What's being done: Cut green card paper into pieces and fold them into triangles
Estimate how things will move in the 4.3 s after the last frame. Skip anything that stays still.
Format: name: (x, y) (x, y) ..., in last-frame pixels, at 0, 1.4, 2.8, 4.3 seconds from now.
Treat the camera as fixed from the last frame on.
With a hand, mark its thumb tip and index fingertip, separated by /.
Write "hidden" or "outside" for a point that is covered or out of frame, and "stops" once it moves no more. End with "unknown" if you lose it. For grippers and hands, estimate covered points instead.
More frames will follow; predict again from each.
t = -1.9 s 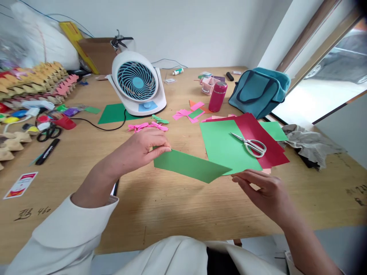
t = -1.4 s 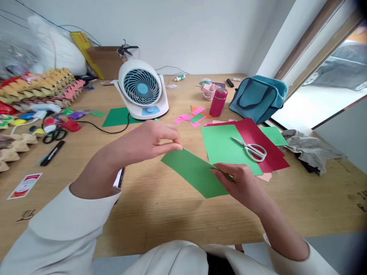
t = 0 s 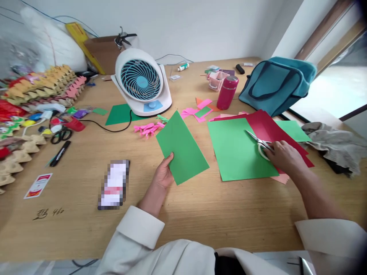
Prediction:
green card sheet: (182, 149) (179, 149) (182, 151) (184, 158)
white-handled scissors: hidden (219, 205) (223, 204) (231, 215)
left hand: (175, 153)/(176, 151) (172, 154)/(174, 150) (174, 156)/(177, 151) (178, 163)/(176, 156)

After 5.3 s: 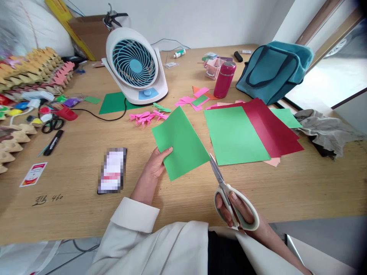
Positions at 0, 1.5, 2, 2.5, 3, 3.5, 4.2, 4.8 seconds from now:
green card sheet: (181, 144) (180, 145) (180, 145) (185, 148) (184, 148) (185, 150) (187, 152) (187, 154)
white-handled scissors: (225, 189) (223, 188) (222, 194) (220, 186) (219, 185) stops
left hand: (175, 149)/(173, 143) (176, 151)/(174, 145) (175, 150)/(174, 145) (179, 153)/(178, 147) (180, 153)/(178, 147) (180, 155)/(179, 148) (180, 156)/(180, 149) (181, 158)/(181, 150)
right hand: (228, 192)/(217, 209) (226, 191)/(216, 208) (224, 197)/(215, 214) (223, 188)/(210, 203) (222, 188)/(212, 205) (220, 187)/(207, 201) (220, 184)/(206, 198) (220, 182)/(206, 197)

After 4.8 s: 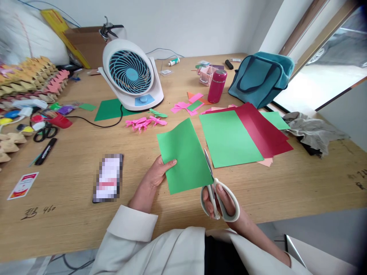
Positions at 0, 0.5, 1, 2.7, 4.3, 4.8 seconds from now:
green card sheet: (184, 157) (185, 158) (190, 168) (181, 157) (185, 168) (185, 168)
white-handled scissors: (214, 185) (216, 186) (227, 205) (221, 200) (220, 199) (217, 197)
left hand: (178, 162)/(178, 154) (179, 162)/(179, 155) (186, 174)/(184, 164) (179, 170)/(176, 159) (180, 176)/(179, 164) (180, 176)/(179, 164)
right hand: (216, 184)/(204, 199) (217, 187)/(206, 202) (230, 207)/(218, 223) (226, 202)/(208, 217) (225, 204)/(213, 230) (221, 202)/(212, 222)

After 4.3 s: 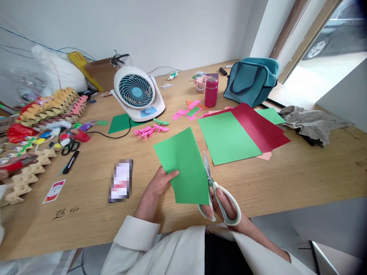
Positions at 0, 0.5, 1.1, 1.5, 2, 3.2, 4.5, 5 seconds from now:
green card sheet: (185, 166) (185, 165) (183, 168) (183, 169) (184, 172) (185, 174) hidden (187, 182)
white-handled scissors: (213, 186) (213, 187) (211, 186) (210, 186) (210, 183) (208, 180) (208, 175) (208, 173)
left hand: (180, 172)/(180, 163) (180, 172)/(180, 163) (180, 175)/(181, 166) (180, 175)/(181, 167) (182, 177)/(183, 169) (182, 179)/(184, 170) unknown
right hand: (216, 189)/(209, 214) (215, 190)/(210, 210) (211, 189)/(204, 204) (211, 188)/(204, 205) (211, 185)/(202, 202) (210, 182)/(200, 197) (210, 177)/(202, 192) (211, 175)/(202, 190)

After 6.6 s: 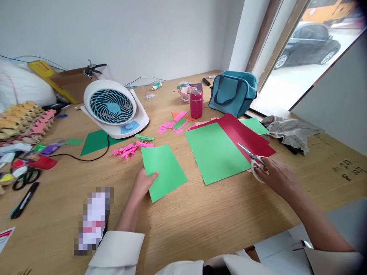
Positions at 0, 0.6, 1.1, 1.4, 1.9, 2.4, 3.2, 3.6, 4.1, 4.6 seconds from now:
green card sheet: (164, 171) (163, 168) (162, 167) (160, 166) (166, 169) (167, 167) (167, 168) (174, 171) (178, 178) (179, 181)
cut green card half: hidden hidden hidden hidden hidden (174, 147) (190, 153) (183, 149) stops
white-handled scissors: (255, 159) (209, 157) (225, 153) stops
left hand: (160, 172)/(155, 167) (157, 171)/(153, 167) (157, 170)/(154, 167) (157, 171)/(154, 166) (163, 175)/(160, 169) (163, 173)/(162, 172) (156, 172)/(158, 173) (162, 173)/(164, 174) (162, 177)/(156, 164) (162, 178)/(166, 173)
right hand: (252, 167)/(257, 165) (208, 161)/(209, 156) (224, 156)/(227, 152) (219, 157)/(219, 154) (184, 164)/(187, 171) (187, 165)/(190, 170) (211, 152)/(208, 146) (198, 171)/(185, 162) (189, 179)/(185, 173) (187, 181)/(184, 176)

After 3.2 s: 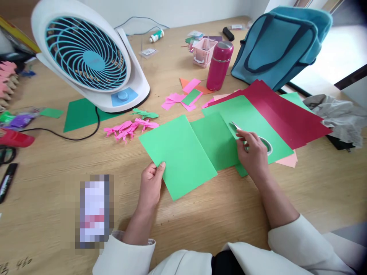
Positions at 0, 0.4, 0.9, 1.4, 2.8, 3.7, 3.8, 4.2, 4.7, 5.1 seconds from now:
green card sheet: (178, 157) (190, 163) (195, 171) (197, 176) (199, 185) (201, 174) (201, 175) (204, 178) (196, 171) (202, 172)
left hand: (166, 162)/(167, 162) (175, 166)/(175, 165) (175, 171)/(164, 150) (175, 172)/(178, 164) (159, 178)/(161, 174) (183, 182)/(187, 172) (184, 182)/(186, 169) (174, 177)/(178, 175) (173, 171)/(170, 162) (172, 173)/(181, 166)
right hand: (239, 140)/(234, 132) (220, 164)/(206, 153) (209, 174)/(203, 166) (208, 178)/(203, 170) (217, 173)/(214, 155) (210, 176)/(204, 169) (211, 176)/(204, 169) (214, 170)/(208, 162) (213, 165)/(214, 145) (215, 160)/(212, 155)

